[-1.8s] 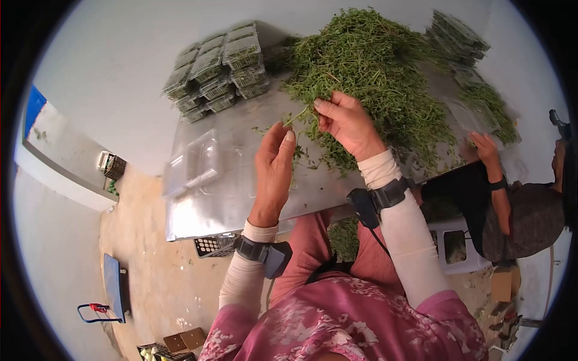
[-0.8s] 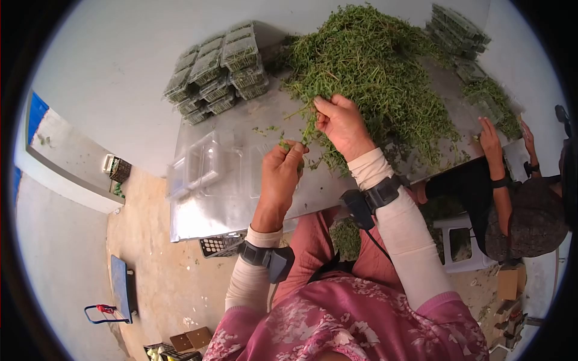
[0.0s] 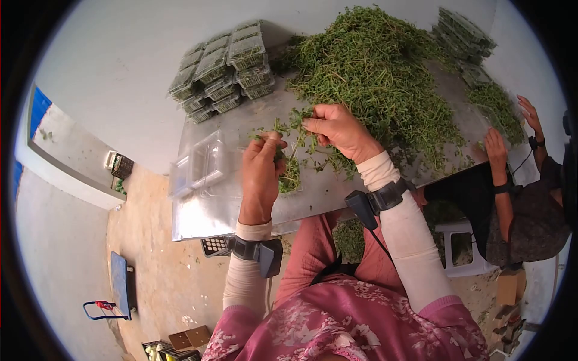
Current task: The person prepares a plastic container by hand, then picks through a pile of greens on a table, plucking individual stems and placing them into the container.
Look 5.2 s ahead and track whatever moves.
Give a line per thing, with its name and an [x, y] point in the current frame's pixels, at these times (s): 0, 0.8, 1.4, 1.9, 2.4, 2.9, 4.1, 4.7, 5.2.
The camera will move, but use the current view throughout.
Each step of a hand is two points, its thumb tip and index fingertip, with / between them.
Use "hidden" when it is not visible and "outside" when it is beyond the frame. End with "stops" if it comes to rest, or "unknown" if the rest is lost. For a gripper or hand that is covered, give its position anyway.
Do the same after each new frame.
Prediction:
leafy green sprig: [287, 128] [260, 137] [298, 134] [291, 152] [238, 158] hidden hidden hidden hidden
leafy green sprig: hidden hidden hidden hidden hidden hidden hidden [345, 113] [323, 116]
left hand: [272, 133]/[278, 136] [262, 139]/[265, 143] [303, 146]/[309, 147] [298, 152]/[304, 157] [249, 159]/[252, 161] [271, 171]/[263, 158] [283, 166]/[283, 165] [285, 168]/[283, 164] [307, 150]/[302, 138]
right hand: [303, 122]/[307, 127] [309, 126]/[310, 129] [310, 108]/[308, 109] [321, 106]/[319, 101] [280, 148]/[285, 143] [298, 131]/[301, 128] [361, 94]/[364, 97] [347, 113]/[353, 114] [325, 104]/[325, 110]

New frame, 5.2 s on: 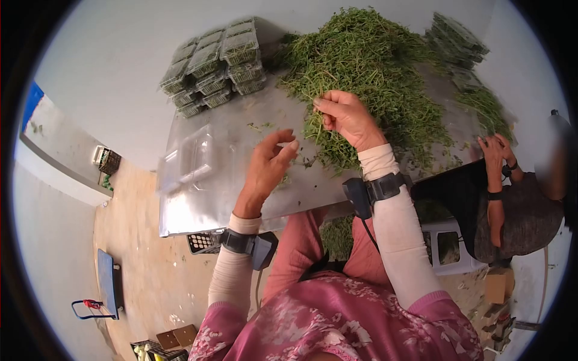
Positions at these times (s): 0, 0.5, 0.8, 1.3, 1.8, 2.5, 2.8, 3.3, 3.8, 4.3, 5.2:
leafy green sprig: [314, 112] [304, 126] [276, 144] [251, 160] hidden hidden hidden hidden hidden hidden hidden
leafy green sprig: hidden hidden hidden hidden hidden [318, 132] [323, 119] [324, 99] [316, 113] [312, 115] [302, 123]
left hand: [298, 145]/[292, 133] [307, 139]/[313, 142] [279, 146]/[287, 150] [252, 163]/[243, 157] [279, 166]/[277, 155] [280, 169]/[281, 166] [276, 167]/[278, 159] [290, 150]/[286, 139] [321, 137]/[314, 121] [300, 133]/[302, 138] [299, 136]/[296, 129]
right hand: [317, 100]/[317, 106] [307, 105]/[308, 110] [315, 97]/[315, 103] [271, 150]/[275, 147] [309, 108]/[308, 108] [323, 130]/[330, 123] [325, 116]/[329, 115] [331, 95]/[331, 97] [324, 97]/[319, 95] [337, 85]/[335, 88] [306, 115]/[306, 115]

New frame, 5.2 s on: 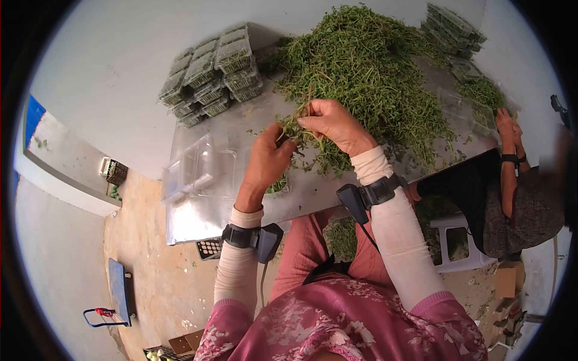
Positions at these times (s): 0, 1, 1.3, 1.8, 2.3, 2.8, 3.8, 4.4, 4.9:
leafy green sprig: [296, 128] [298, 130] [287, 134] [285, 136] [279, 137] [262, 137] [238, 151] hidden hidden
left hand: [294, 142]/[291, 135] [283, 135]/[288, 137] [268, 132]/[276, 136] [274, 130]/[279, 135] [276, 140]/[280, 143] [267, 136]/[274, 141] [246, 153]/[251, 149] [245, 166]/[245, 155] [275, 178]/[271, 167]
right hand: [299, 120]/[299, 120] [316, 98]/[317, 100] [300, 120]/[301, 121] [287, 140]/[291, 140] [297, 132]/[302, 129] [320, 104]/[330, 108] [283, 139]/[288, 141] [295, 128]/[299, 129] [305, 127]/[304, 122]

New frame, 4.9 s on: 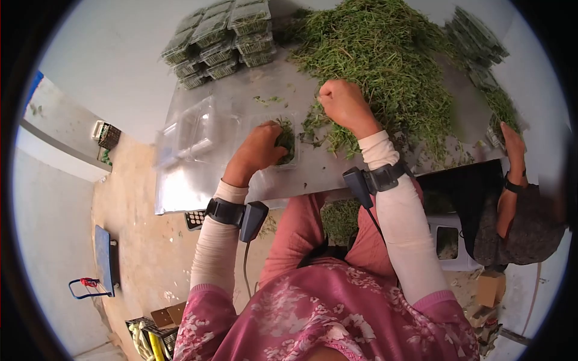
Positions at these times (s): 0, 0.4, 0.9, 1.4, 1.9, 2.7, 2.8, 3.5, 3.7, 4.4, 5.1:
leafy green sprig: [313, 123] [311, 120] [328, 89] [303, 89] [295, 99] [281, 100] [278, 103] [274, 137] hidden hidden hidden
left hand: [282, 151]/[279, 138] [283, 151]/[280, 139] [283, 139]/[279, 121] [308, 112]/[293, 91] [291, 118]/[296, 124] [267, 107]/[272, 107] [258, 106]/[262, 106] [248, 125]/[248, 123] [257, 134]/[252, 130] [268, 134]/[271, 121] [272, 143]/[274, 144]
right hand: [322, 100]/[321, 95] [326, 118]/[321, 113] [337, 83]/[337, 78] [308, 99]/[303, 88] [303, 98]/[297, 86] [290, 108]/[284, 93] [289, 110]/[284, 96] [284, 116]/[285, 107] [304, 95]/[302, 90] [321, 86]/[318, 83] [327, 83]/[324, 83]

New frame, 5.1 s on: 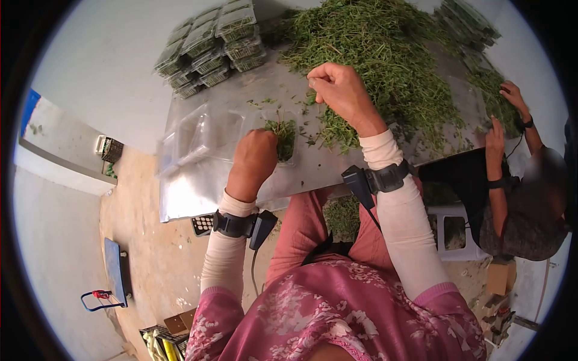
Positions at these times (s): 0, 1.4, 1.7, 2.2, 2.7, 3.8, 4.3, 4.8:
leafy green sprig: hidden [376, 102] [368, 82] [335, 83] [303, 103] [309, 101] [319, 101] [300, 96]
left hand: [266, 145]/[268, 146] [269, 142]/[271, 140] [268, 143]/[271, 140] [268, 129]/[264, 124] [291, 96]/[301, 94] [310, 116]/[309, 123] [307, 107]/[314, 115] [304, 100]/[313, 106]
right hand: [312, 81]/[310, 81] [379, 103]/[375, 97] [366, 81]/[367, 76] [336, 75]/[338, 76] [311, 95]/[311, 94] [310, 92]/[309, 97] [327, 77]/[326, 83] [307, 96]/[304, 102]

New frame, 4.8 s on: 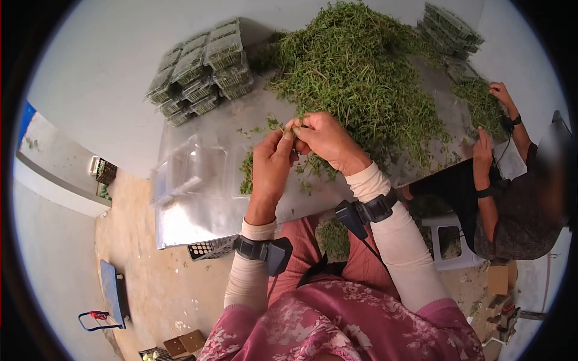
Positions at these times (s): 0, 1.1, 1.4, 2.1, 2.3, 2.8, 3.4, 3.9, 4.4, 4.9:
leafy green sprig: [285, 129] [250, 166] hidden hidden hidden hidden hidden hidden hidden hidden
small green stem: hidden [301, 196] [297, 196] [285, 163] [259, 162] hidden hidden hidden hidden hidden
thin green stem: hidden hidden hidden hidden hidden hidden hidden [311, 133] [297, 144] [296, 140]
left hand: [290, 133]/[298, 138] [251, 177]/[248, 177] [248, 171]/[248, 168] [236, 170]/[235, 159] [227, 166]/[225, 158] [266, 169]/[263, 164] [265, 168]/[261, 162] [270, 152]/[265, 141] [291, 149]/[293, 148] [287, 146]/[288, 147]
right hand: [292, 129]/[290, 135] [307, 183]/[311, 173] [308, 187]/[309, 179] [289, 160]/[295, 161] [268, 161]/[268, 162] [333, 122]/[336, 122] [342, 142]/[339, 135] [317, 133]/[320, 128] [302, 144]/[305, 139] [303, 138]/[306, 133]

